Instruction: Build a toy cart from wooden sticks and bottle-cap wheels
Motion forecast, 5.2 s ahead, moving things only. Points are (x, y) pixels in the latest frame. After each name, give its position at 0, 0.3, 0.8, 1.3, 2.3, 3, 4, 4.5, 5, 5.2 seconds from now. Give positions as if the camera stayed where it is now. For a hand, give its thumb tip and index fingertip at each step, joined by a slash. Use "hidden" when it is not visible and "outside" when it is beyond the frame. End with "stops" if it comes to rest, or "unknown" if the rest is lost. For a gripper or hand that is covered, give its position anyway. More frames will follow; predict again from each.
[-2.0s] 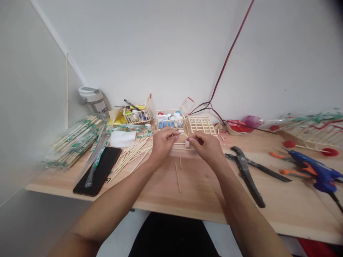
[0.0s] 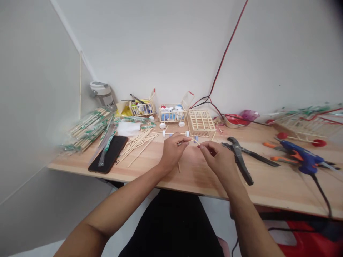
angled glued wooden stick piece: (191, 140) (194, 144) (197, 149) (197, 151) (195, 154) (196, 155) (196, 155) (195, 155) stops
left hand: (188, 143)/(193, 141) (190, 145)/(195, 144) (193, 149)/(195, 146) (186, 146)/(188, 146) (193, 154)/(194, 158) (194, 155)/(194, 159) (194, 155)/(194, 159) (193, 155)/(193, 158) (189, 147)/(191, 150) (184, 147)/(187, 148)
right hand: (202, 147)/(199, 148) (203, 150)/(200, 153) (207, 156)/(203, 157) (209, 157)/(206, 159) stops

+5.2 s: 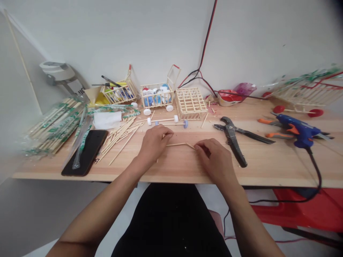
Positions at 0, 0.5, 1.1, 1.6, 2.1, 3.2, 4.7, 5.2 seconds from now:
angled glued wooden stick piece: (182, 144) (182, 144) (183, 144) (183, 144) (182, 144) (179, 137) (197, 145) (189, 140)
left hand: (171, 135)/(174, 136) (179, 144)/(179, 146) (179, 143)/(179, 148) (179, 144)/(179, 148) (175, 138)/(177, 139) (199, 150)/(198, 151) (194, 139)/(198, 138) (182, 135)/(181, 137)
right hand: (198, 146)/(196, 148) (194, 147)/(195, 149) (195, 147)/(195, 150) (194, 147)/(195, 150) (197, 145)/(196, 148) (205, 146)/(201, 141) unknown

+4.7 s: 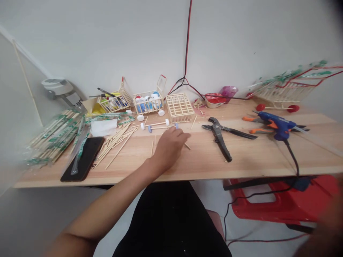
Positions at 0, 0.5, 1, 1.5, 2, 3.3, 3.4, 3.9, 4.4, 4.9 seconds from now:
angled glued wooden stick piece: (186, 145) (179, 141) stops
left hand: (183, 139)/(187, 138) (173, 136)/(173, 139) (174, 138)/(174, 139) (175, 140)/(176, 144) (175, 141)/(176, 145) (175, 141)/(180, 138) (175, 141)/(180, 139) (176, 143)/(183, 138) stops

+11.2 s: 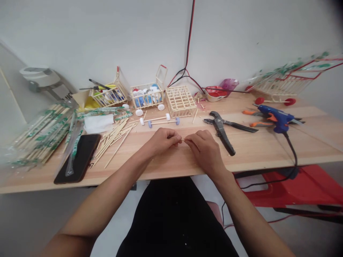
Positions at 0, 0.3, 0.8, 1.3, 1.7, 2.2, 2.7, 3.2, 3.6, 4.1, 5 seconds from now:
left hand: (184, 137)/(181, 145) (178, 130)/(181, 136) (180, 139)/(182, 136) (180, 138)/(184, 134) (179, 137)/(186, 137) (179, 138)/(184, 135) (181, 140)/(185, 137) (180, 143)/(187, 142) (176, 138)/(180, 135) (178, 138)/(183, 135) (179, 135)/(179, 145)
right hand: (187, 139)/(185, 143) (190, 138)/(187, 142) (189, 139)/(185, 140) (189, 139)/(185, 140) (189, 139)/(185, 141) (189, 138)/(185, 140) (184, 139)/(186, 137) (186, 139)/(187, 143) (189, 137)/(187, 136) (188, 141)/(185, 143) (187, 140)/(184, 143)

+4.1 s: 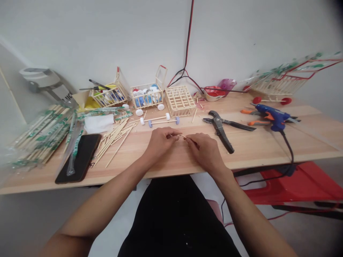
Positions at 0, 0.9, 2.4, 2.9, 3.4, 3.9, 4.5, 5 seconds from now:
angled glued wooden stick piece: (180, 135) (180, 138) (181, 138) (180, 137) (178, 136) (174, 140) stops
short wooden stick: hidden hidden hidden hidden hidden (154, 137) (156, 139) (166, 149)
left hand: (178, 137)/(183, 134) (180, 134)/(179, 143) (179, 136)/(178, 143) (176, 138)/(180, 137) (173, 133)/(178, 131) (149, 141)/(151, 138) (150, 141)/(150, 141) (157, 149)/(159, 152)
right hand: (188, 140)/(185, 142) (187, 139)/(184, 142) (186, 140)/(184, 144) (187, 140)/(185, 146) (188, 138)/(185, 142) (190, 138)/(190, 140) (208, 130)/(200, 136) (185, 151)/(180, 143)

